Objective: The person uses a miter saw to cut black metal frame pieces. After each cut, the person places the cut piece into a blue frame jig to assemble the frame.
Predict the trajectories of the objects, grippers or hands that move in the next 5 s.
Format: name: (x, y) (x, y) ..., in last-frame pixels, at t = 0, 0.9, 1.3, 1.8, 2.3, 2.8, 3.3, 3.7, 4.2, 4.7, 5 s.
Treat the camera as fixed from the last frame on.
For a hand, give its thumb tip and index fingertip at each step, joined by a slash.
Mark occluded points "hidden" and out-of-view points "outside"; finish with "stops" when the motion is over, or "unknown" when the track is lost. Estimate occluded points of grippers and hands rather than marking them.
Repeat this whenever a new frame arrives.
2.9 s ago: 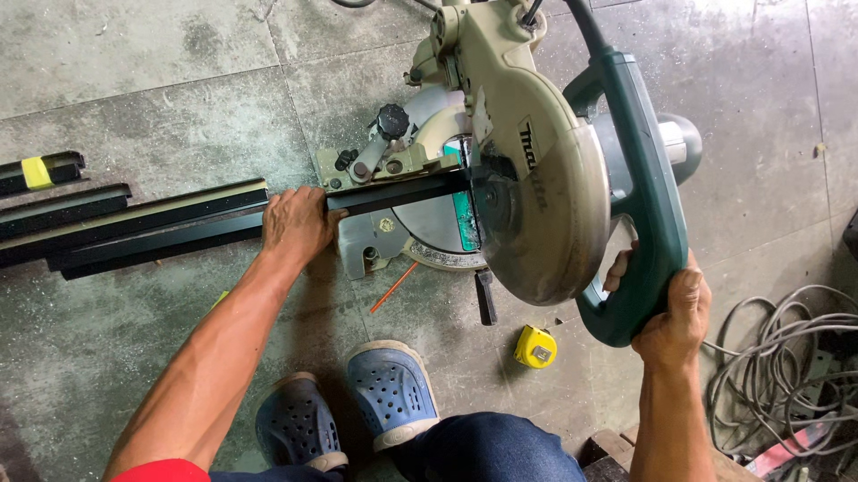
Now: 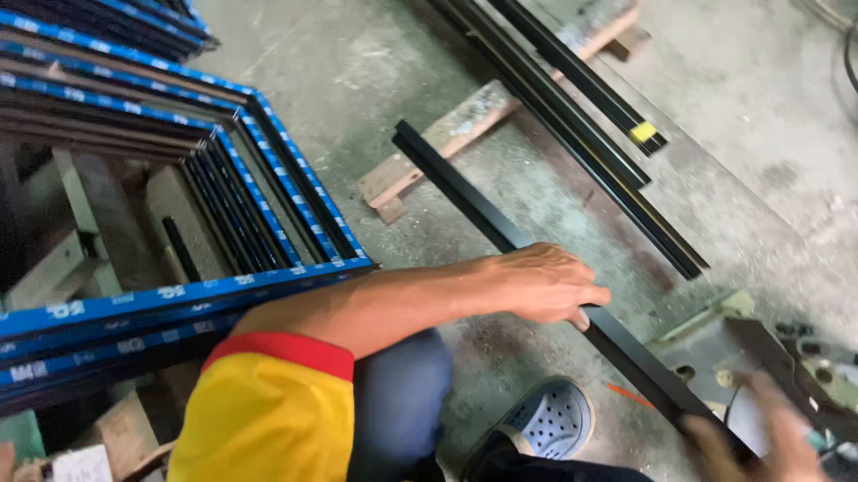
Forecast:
short black metal profile: (570, 297) (281, 189) (277, 181) (286, 192) (295, 216) (291, 214) (295, 203) (298, 211) (302, 220) (301, 218) (291, 195)
large black frame with blue tape: (228, 289) (228, 289) (228, 289) (150, 336) (222, 332) (260, 351) (288, 355) (286, 366) (293, 379) (311, 391) (325, 379)
right hand: (689, 424)/(743, 380) (338, 244)/(343, 245) (328, 242)/(332, 240) (312, 247)/(316, 246) (305, 254)/(313, 251) (303, 249)/(310, 248) (316, 244)/(322, 240) (315, 245)/(320, 243) (310, 245)/(315, 242) (311, 245)/(317, 241) (320, 236)/(329, 231)

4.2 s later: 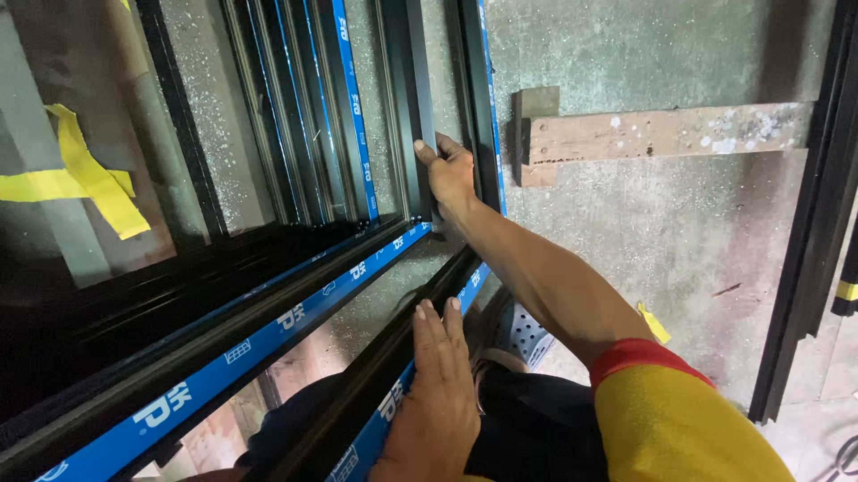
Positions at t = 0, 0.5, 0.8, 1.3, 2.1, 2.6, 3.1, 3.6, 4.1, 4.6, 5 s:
short black metal profile: (417, 94) (415, 86) (419, 36) (497, 52) (516, 137) (492, 59) (616, 68) outside (779, 339) (737, 345) (728, 362)
large black frame with blue tape: (389, 399) (389, 394) (387, 355) (366, 346) (65, 285) outside (91, 73) (499, 46) (499, 46) hidden hidden
left hand: (482, 392)/(463, 323) (484, 405)/(466, 326) (490, 406)/(490, 364) outside/(604, 449) unknown
right hand: (416, 147)/(417, 136) (415, 145)/(418, 134) (435, 140)/(444, 132) (547, 230)/(553, 199) (460, 275)/(477, 239) (428, 219)/(462, 178) (549, 242)/(563, 228) (735, 476)/(753, 462) outside outside outside

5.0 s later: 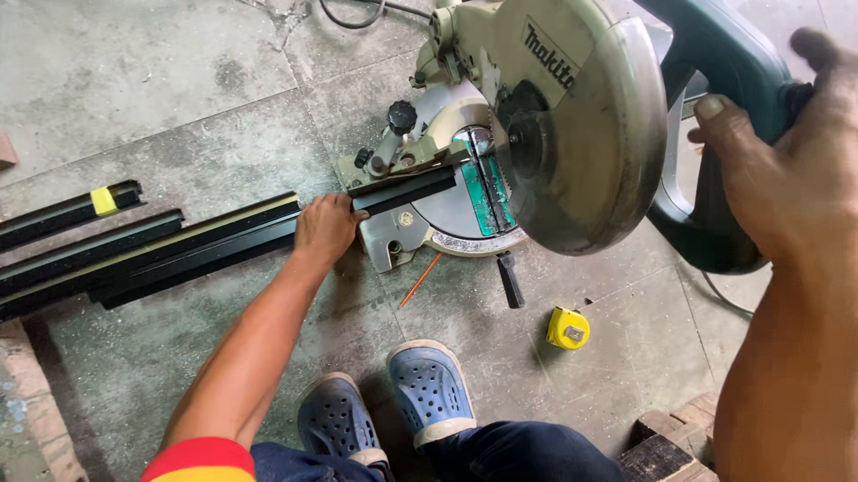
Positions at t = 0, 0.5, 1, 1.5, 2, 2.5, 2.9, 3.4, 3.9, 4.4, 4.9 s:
short black metal profile: (277, 237) (287, 231) (296, 230) stops
Makita miter saw: (597, 127) (575, 139) (569, 151) (563, 156) (562, 158) (560, 161) (565, 156) (559, 159) (559, 158) (567, 149) (557, 154)
left hand: (367, 219)/(344, 214) (371, 214)/(342, 210) (382, 213)/(347, 219) (388, 211)/(349, 216) (389, 210)/(347, 215) (380, 211)/(346, 210) stops
right hand: (714, 105)/(789, 45) (674, 160)/(696, 146) (657, 193)/(673, 183) (644, 209)/(660, 204) (643, 212)/(658, 205) (640, 217)/(652, 209) (646, 210)/(661, 204) (640, 216)/(652, 210) (648, 219)/(653, 209) (739, 191)/(653, 194) (711, 215)/(639, 208)

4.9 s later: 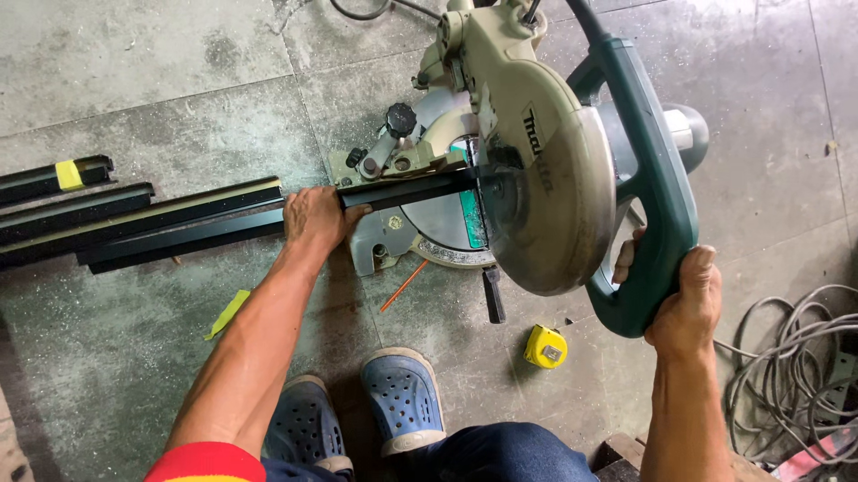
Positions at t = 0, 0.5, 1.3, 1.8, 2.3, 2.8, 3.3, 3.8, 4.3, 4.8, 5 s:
short black metal profile: (280, 220) (281, 219) (280, 221) (281, 221) (281, 221) (287, 217) (285, 216) (286, 349) (410, 290) (421, 285) (427, 281)
Makita miter saw: (558, 178) (558, 181) (555, 181) (552, 183) (548, 184) (546, 187) (545, 183) (587, 144) (603, 147) (583, 165) (570, 166)
left hand: (373, 211)/(337, 218) (373, 210)/(337, 215) (373, 210)/(340, 215) (371, 210)/(341, 214) (371, 209)/(342, 214) (373, 211)/(338, 214) (373, 214)/(336, 225) (357, 315)/(347, 315) (423, 295)/(410, 314) (436, 258)/(441, 270) (443, 254)/(445, 272)
right hand: (708, 262)/(635, 243) (700, 265)/(633, 243) (697, 268)/(628, 247) (686, 272)/(626, 248) (677, 273)/(619, 251) (664, 270)/(613, 251) (654, 267)/(603, 249) (776, 194)/(679, 205) (820, 143)/(700, 173) (786, 187)/(679, 199) (750, 217)/(658, 217)

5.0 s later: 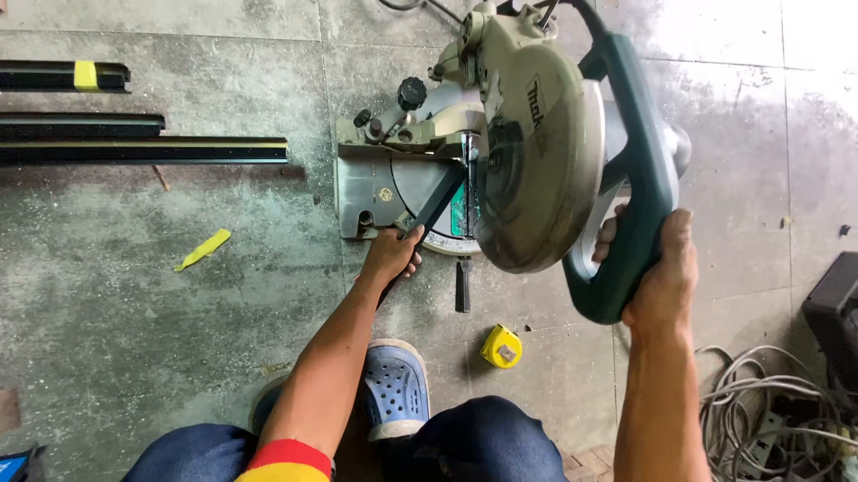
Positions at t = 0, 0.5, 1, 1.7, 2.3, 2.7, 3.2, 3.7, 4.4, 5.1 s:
short black metal profile: (402, 257) (405, 253) (403, 249) (404, 249) (402, 250) (333, 233) (54, 199) (238, 151) (397, 263) (407, 247)
Makita miter saw: (550, 155) (540, 168) (534, 170) (533, 171) (519, 173) (539, 152) (544, 153) (548, 153) (552, 148) (545, 166)
left hand: (423, 234)/(421, 253) (425, 236)/(421, 258) (425, 235)/(421, 256) (425, 235)/(420, 258) (424, 235)/(418, 256) (344, 244)/(328, 235) (88, 302)/outside (261, 219)/(267, 217) (415, 248)/(408, 264) (427, 237)/(418, 260)
right hand: (690, 218)/(617, 215) (650, 252)/(593, 237) (635, 261)/(585, 245) (631, 265)/(583, 247) (609, 270)/(568, 251) (694, 207)/(639, 231) (716, 218)/(632, 213) (736, 198)/(640, 195) (709, 197)/(635, 195) (658, 249)/(600, 237)

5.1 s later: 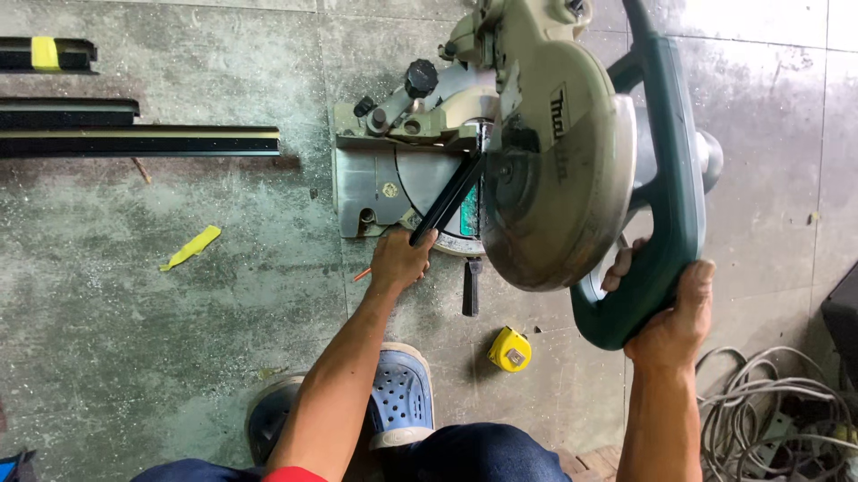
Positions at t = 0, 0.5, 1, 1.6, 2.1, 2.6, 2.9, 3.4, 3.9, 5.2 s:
short black metal profile: (413, 248) (411, 246) (408, 247) (409, 246) (284, 269) outside outside outside outside outside
Makita miter saw: (570, 163) (561, 168) (558, 168) (555, 166) (565, 113) (428, 134) (428, 134) (428, 134) hidden hidden
left hand: (435, 237)/(425, 261) (434, 241)/(427, 263) (434, 242)/(428, 263) (432, 243)/(426, 264) (295, 242)/(312, 267) unknown
right hand: (709, 275)/(634, 252) (683, 283)/(620, 260) (676, 285)/(615, 261) (658, 285)/(603, 260) (673, 220)/(696, 198) (464, 131)/(460, 146) (167, 439)/(181, 419) (196, 349)/(186, 321) outside outside

